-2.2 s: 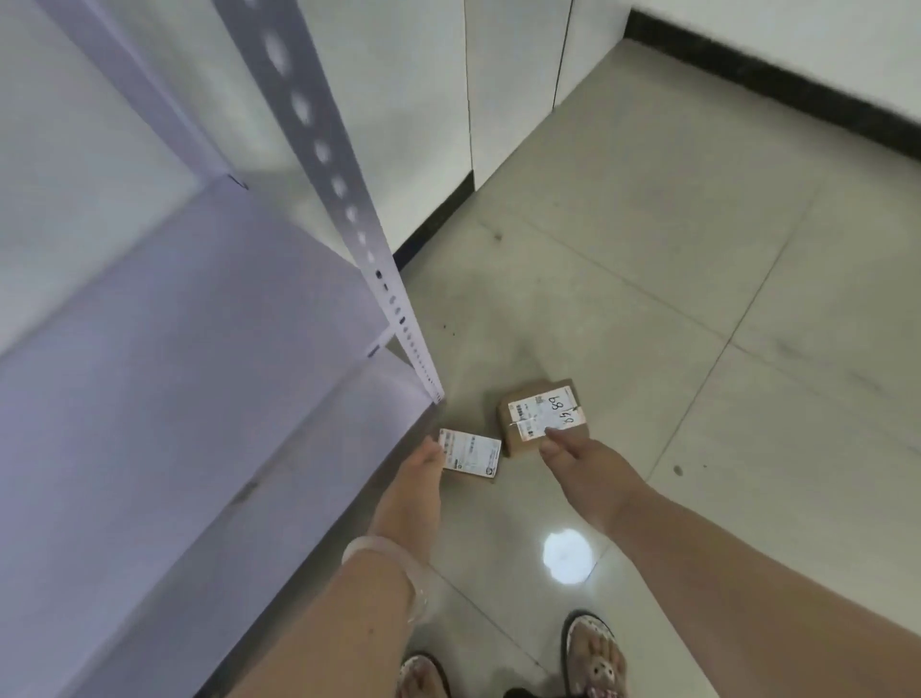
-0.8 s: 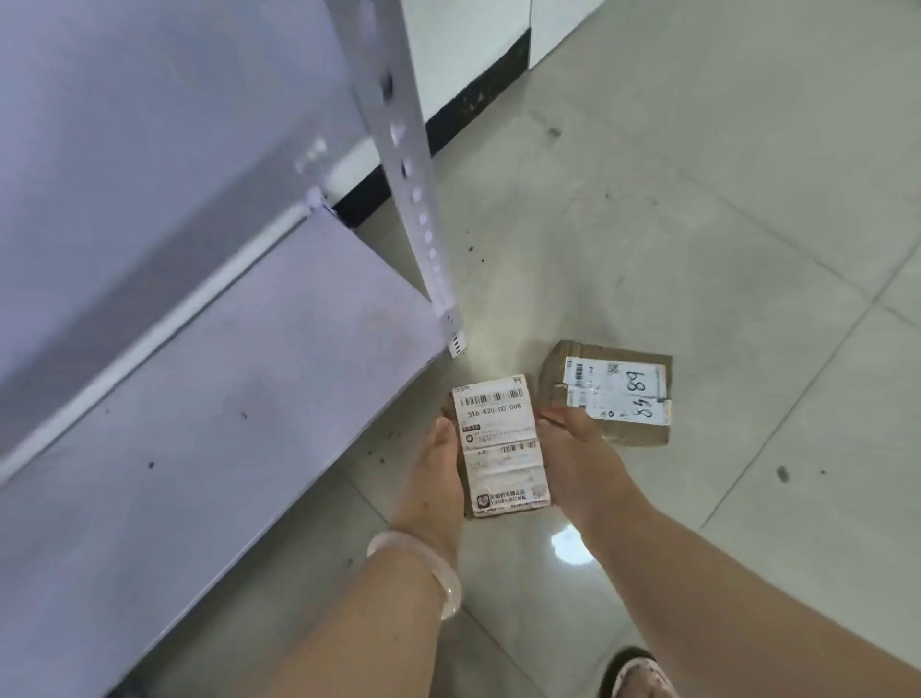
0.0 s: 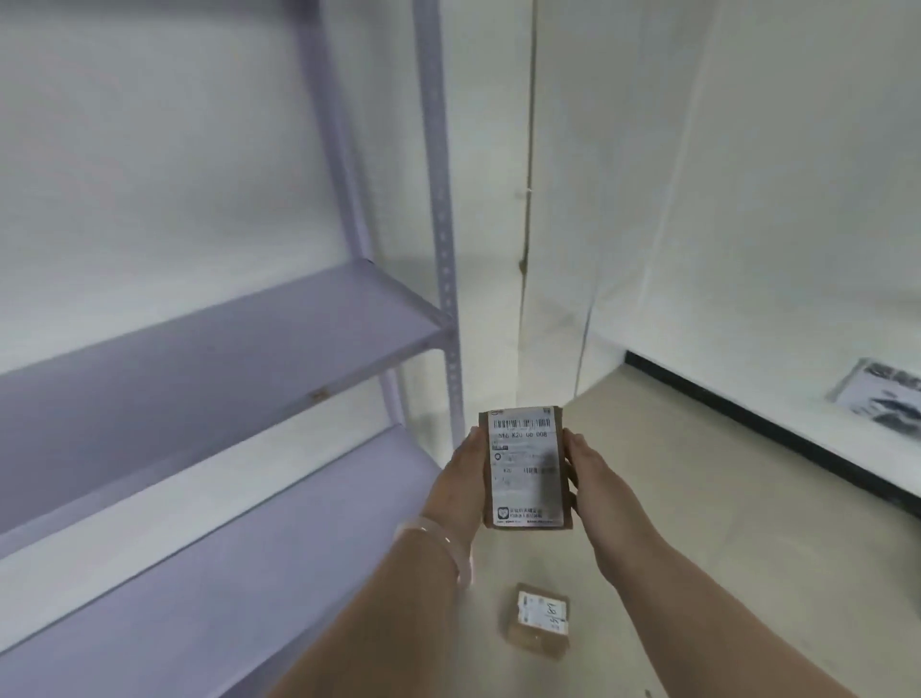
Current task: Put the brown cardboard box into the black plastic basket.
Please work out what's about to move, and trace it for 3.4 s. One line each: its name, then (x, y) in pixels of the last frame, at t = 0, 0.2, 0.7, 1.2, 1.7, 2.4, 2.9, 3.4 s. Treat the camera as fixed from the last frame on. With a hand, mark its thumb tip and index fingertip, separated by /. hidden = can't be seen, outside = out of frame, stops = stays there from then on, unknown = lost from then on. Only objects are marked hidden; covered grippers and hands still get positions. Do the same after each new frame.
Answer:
small brown cardboard box with white label: (524, 468) (430, 495) outside hidden hidden outside outside outside
left hand: (481, 424)/(519, 435) (358, 448)/(416, 467) unknown
right hand: (574, 433)/(538, 431) (489, 430)/(440, 449) outside unknown

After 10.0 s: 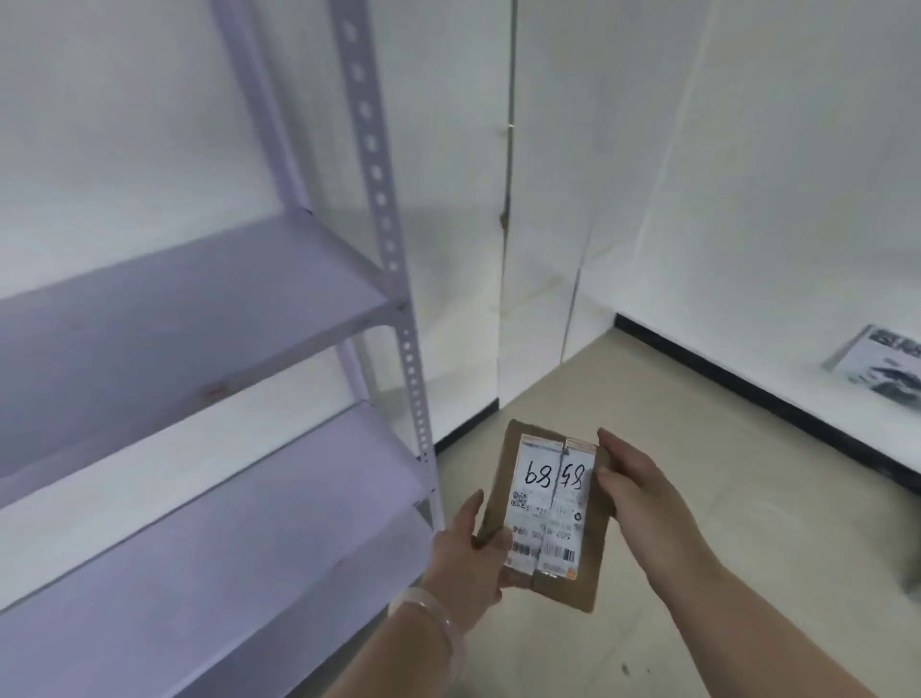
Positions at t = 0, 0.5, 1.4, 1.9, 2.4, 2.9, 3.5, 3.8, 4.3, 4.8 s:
brown cardboard box marked 85 89: (548, 512) outside hidden outside outside outside outside outside outside outside
left hand: (508, 532)/(494, 497) outside unknown
right hand: (597, 469)/(594, 423) outside/(215, 673) unknown

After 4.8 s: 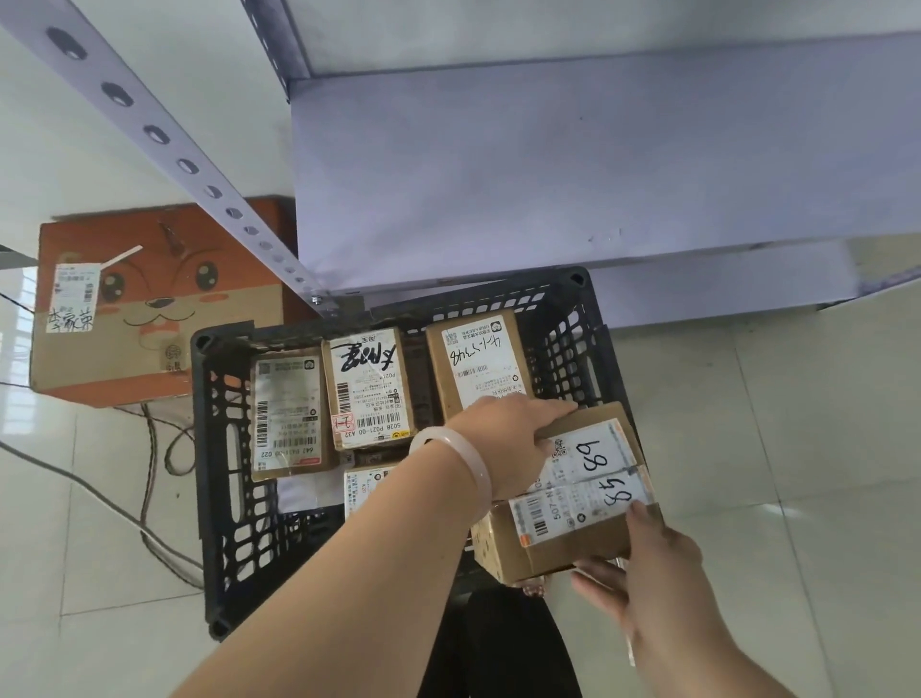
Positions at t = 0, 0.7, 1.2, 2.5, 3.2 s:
brown cardboard box marked 85 89: (567, 491) (529, 492) (548, 484) (532, 479) (544, 487)
left hand: (548, 434)/(576, 396) (493, 444)/(529, 409) (534, 544)/(521, 426) (513, 528)/(492, 431) (498, 545)/(485, 443)
right hand: (626, 501)/(622, 511) (582, 512)/(588, 515) (583, 514)/(598, 467) (546, 504)/(560, 405) (581, 530)/(576, 426)

